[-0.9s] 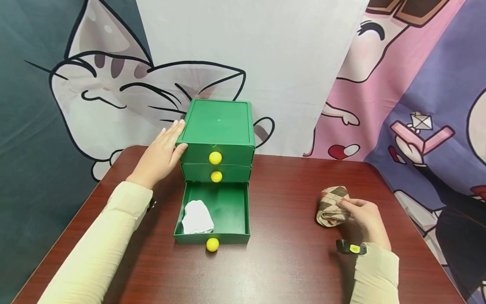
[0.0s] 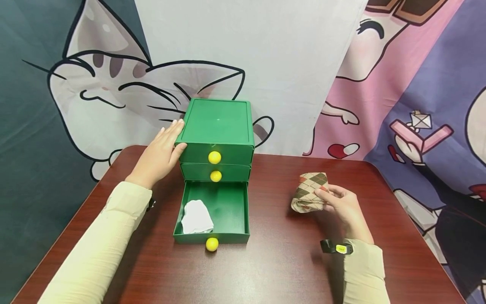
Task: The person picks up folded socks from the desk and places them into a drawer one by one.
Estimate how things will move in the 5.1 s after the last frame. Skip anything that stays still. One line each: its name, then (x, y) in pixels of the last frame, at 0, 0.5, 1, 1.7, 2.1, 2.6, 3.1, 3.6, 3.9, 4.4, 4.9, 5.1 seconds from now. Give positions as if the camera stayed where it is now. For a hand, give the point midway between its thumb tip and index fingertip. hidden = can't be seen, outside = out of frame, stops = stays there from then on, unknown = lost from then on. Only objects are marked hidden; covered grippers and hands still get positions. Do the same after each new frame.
folded beige argyle socks: (309, 193) (296, 189) (278, 191) (241, 198) (230, 202) (224, 206) (222, 210) (225, 212) stops
right hand: (319, 190) (305, 186) (288, 189) (251, 191) (237, 194) (229, 198) (227, 203) (235, 203) (235, 204) (234, 217) (224, 248) (219, 253)

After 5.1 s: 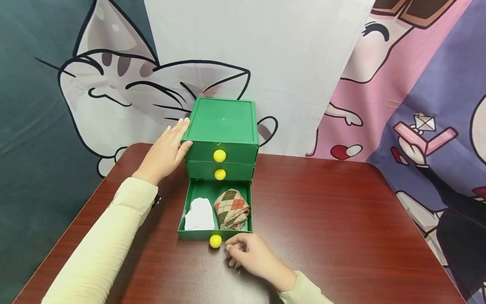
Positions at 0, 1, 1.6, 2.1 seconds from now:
folded beige argyle socks: (232, 209) (232, 209) (232, 197) (234, 185)
green drawer with yellow knob: (217, 214) (217, 213) (219, 201) (220, 189)
right hand: (223, 250) (209, 249) (212, 232) (213, 213)

